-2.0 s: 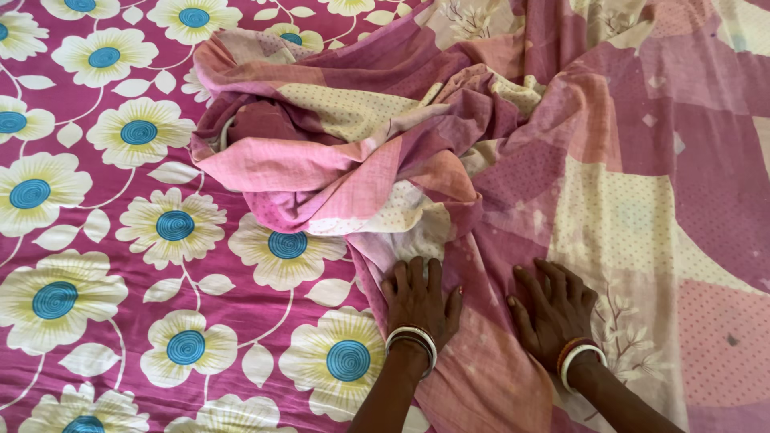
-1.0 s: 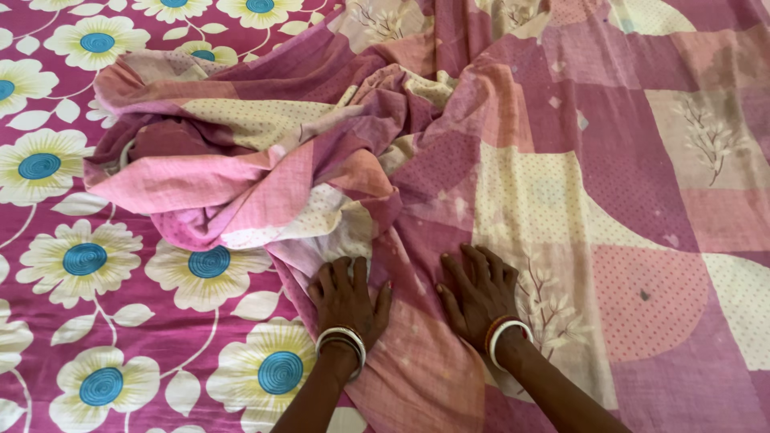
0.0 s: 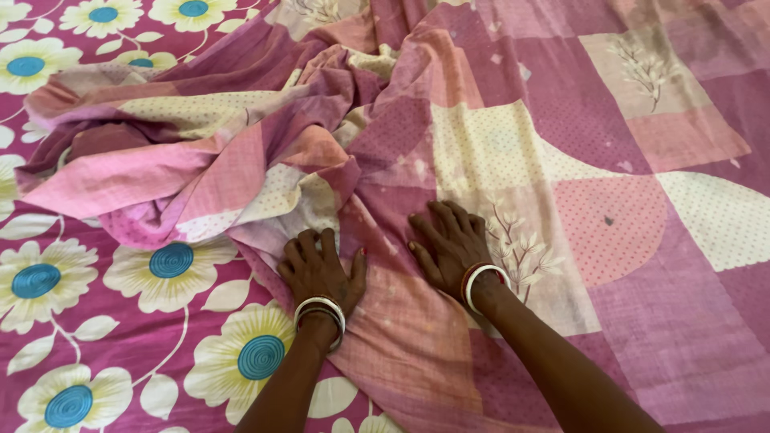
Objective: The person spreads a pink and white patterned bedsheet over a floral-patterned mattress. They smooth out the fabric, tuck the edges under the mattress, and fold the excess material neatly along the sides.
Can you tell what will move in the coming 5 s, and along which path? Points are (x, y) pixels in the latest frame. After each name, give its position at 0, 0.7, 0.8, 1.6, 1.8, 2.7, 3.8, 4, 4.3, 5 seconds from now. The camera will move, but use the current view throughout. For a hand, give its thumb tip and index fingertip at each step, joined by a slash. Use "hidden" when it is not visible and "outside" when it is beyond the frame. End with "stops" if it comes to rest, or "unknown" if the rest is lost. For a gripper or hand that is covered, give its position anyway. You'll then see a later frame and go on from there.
pink and white patchwork bedsheet: (433, 150) (458, 182) (457, 184) (477, 206) (477, 213) (445, 253) (401, 263) (392, 251) (355, 247) (330, 216)
left hand: (362, 252)/(330, 237) (352, 286)/(324, 252) (342, 308)/(315, 270) (323, 330)/(322, 335) (270, 324)/(280, 324) outside (174, 428)/(151, 411) (151, 413)/(154, 410) outside outside
right hand: (415, 246)/(416, 216) (411, 297)/(419, 258) (410, 322)/(424, 279) outside outside outside outside outside outside/(213, 418) (103, 297)/(90, 233)

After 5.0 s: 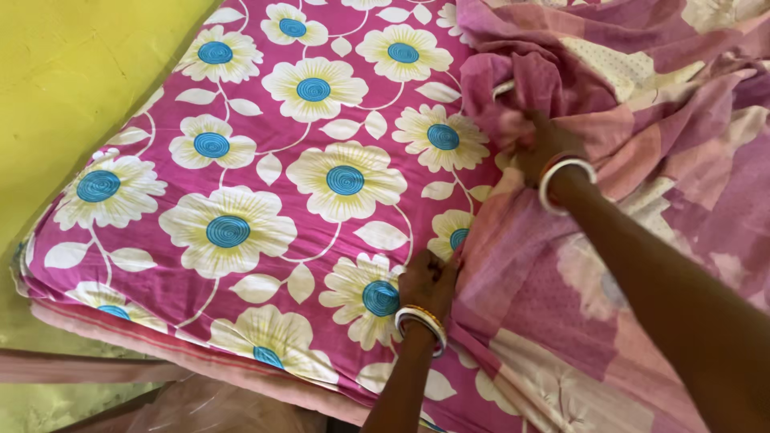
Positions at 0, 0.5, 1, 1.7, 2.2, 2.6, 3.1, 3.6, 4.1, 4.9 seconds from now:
pink and white patchwork bedsheet: (626, 192) (647, 195) (630, 190) (560, 172) (525, 192) (456, 196) (432, 194) (420, 231) (408, 230) (409, 249)
left hand: (460, 256)/(443, 270) (440, 255)/(435, 267) (418, 266)/(416, 271) (369, 262)/(365, 268) (340, 266)/(341, 261) (275, 274)/(281, 276) (294, 308)/(268, 310) (213, 358)/(190, 361) (227, 279)/(200, 275) (221, 290)/(198, 274)
right hand: (509, 168)/(534, 113) (601, 98)/(613, 60) (571, 67)/(575, 50) (473, 189)/(456, 151) (457, 166)/(429, 136) (324, 85)/(298, 54) (315, 223)/(270, 213) (243, 253)/(211, 246) (249, 282)/(222, 251) (424, 149)/(408, 137)

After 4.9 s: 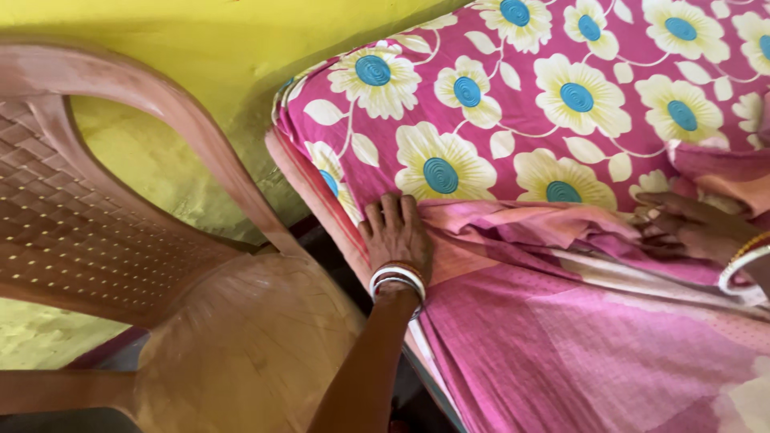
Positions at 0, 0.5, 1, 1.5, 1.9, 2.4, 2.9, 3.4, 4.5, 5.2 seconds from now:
pink and white patchwork bedsheet: (596, 307) (576, 272) (545, 218) (527, 193) (534, 196) (528, 200) (486, 154) (481, 142) (475, 176) (476, 105)
left hand: (415, 227)/(406, 200) (392, 200)/(384, 190) (376, 161)/(365, 163) (387, 170)/(379, 164) (378, 167)/(369, 155) (384, 160)/(371, 152) (331, 131)/(343, 139) (400, 80)/(414, 90) (367, 61)/(336, 69) (337, 60)/(311, 64)
right hand: (654, 222)/(635, 200) (587, 102)/(609, 97) (467, 147)/(465, 97) (493, 84)/(495, 58) (511, 122)/(505, 102) (532, 119)/(529, 109) outside outside (531, 81)/(543, 58) outside

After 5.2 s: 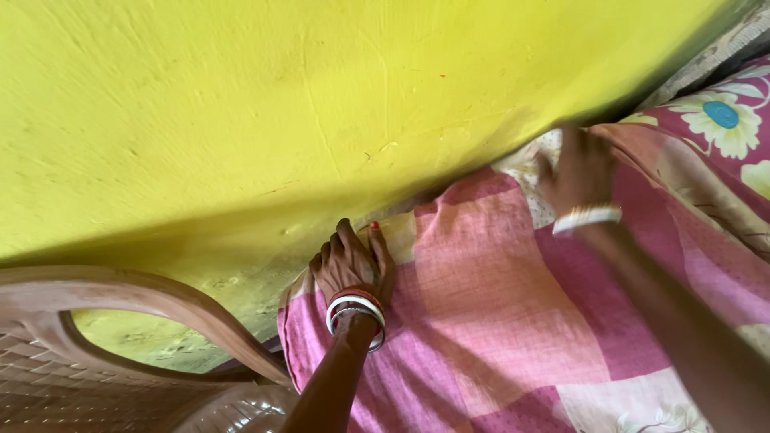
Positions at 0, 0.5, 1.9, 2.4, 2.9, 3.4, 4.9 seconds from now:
pink and white patchwork bedsheet: (529, 295) (566, 305) (586, 337) (618, 369) (615, 382) (577, 359) (685, 269)
left hand: (373, 228)/(344, 223) (347, 227)/(347, 229) (391, 332)/(369, 274) (397, 326)/(377, 271) (521, 360)/(517, 305) (685, 375)/(649, 333) (682, 114)/(669, 104)
right hand: (539, 157)/(557, 129) (487, 211)/(500, 183) (396, 355)/(421, 314) (493, 376)/(521, 337) outside outside outside

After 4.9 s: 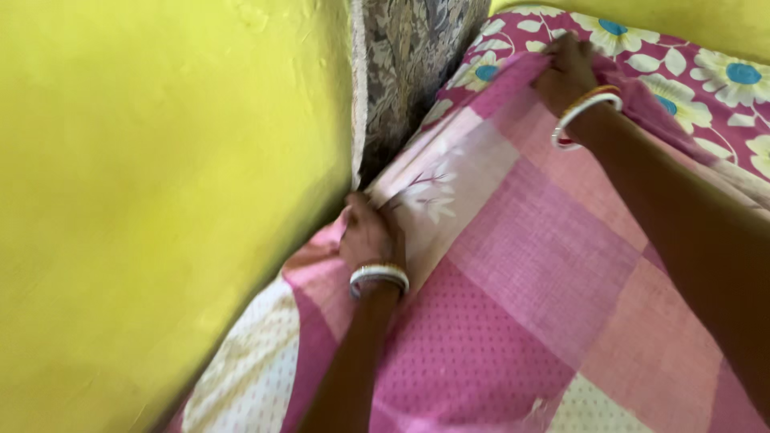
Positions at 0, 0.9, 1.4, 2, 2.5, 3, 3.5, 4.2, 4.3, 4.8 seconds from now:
pink and white patchwork bedsheet: (517, 265) (507, 254) (541, 298) (552, 318) stops
left hand: (378, 204)/(363, 196) (395, 171)/(368, 154) (450, 227)/(424, 184) outside/(689, 415) outside outside outside outside outside (691, 284)/(670, 243)
right hand: (542, 76)/(544, 56) (451, 157)/(455, 145) (517, 239)/(523, 208) outside/(761, 430) outside outside outside outside outside outside

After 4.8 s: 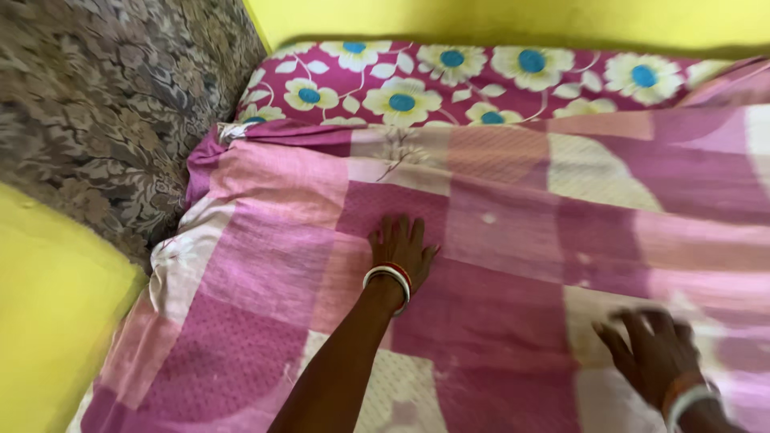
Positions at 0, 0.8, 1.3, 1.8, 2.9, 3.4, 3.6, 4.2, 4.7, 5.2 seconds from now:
pink and white patchwork bedsheet: (463, 283) (463, 283) (463, 283) (463, 283) (382, 221) (363, 230) (364, 184) (360, 144) (336, 139) (333, 112)
left hand: (431, 246)/(414, 218) (329, 208)/(311, 180) (327, 212)/(308, 184) (330, 220)/(315, 195) (327, 137)/(321, 130) (320, 159)/(325, 156) (302, 81)/(295, 86) (295, 103)/(273, 75) (295, 108)/(285, 92) (294, 96)/(279, 73)
right hand: (602, 335)/(614, 314) (455, 232)/(448, 172) (451, 232)/(440, 172) (449, 233)/(440, 180) (440, 138)/(429, 138) (456, 190)/(436, 184) (421, 107)/(425, 94) (394, 102)/(393, 82) (345, 81)/(337, 60) (339, 22)/(339, 12)

